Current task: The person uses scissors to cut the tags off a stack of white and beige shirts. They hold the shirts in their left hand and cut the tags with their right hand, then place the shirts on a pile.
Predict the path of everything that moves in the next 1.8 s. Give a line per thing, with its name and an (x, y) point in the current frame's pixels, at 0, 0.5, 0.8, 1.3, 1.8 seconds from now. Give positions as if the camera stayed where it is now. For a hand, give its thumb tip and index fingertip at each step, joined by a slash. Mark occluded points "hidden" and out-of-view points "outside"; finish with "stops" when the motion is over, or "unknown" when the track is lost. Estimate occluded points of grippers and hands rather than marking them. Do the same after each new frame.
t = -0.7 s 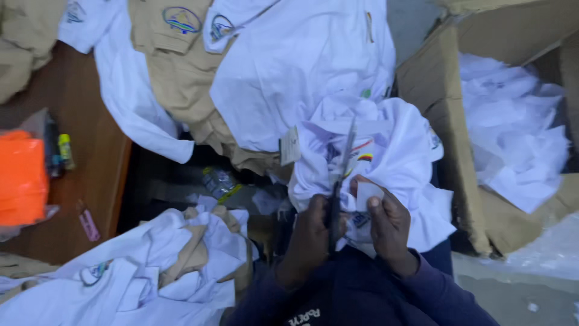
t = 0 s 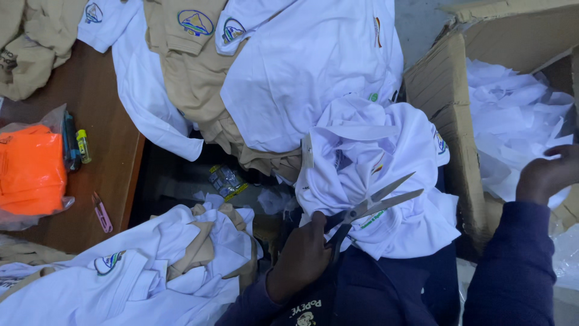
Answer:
large scissors with black handles: (360, 210) (346, 221) (333, 239) (340, 239) (351, 212)
left hand: (344, 236)/(324, 228) (323, 246)/(312, 234) (309, 267)/(302, 251) (321, 277)/(315, 264) (340, 253)/(331, 239)
right hand: (566, 144)/(569, 151) (362, 212)/(385, 201) (376, 208)/(374, 203) (393, 184)/(384, 187) (368, 200)/(363, 200)

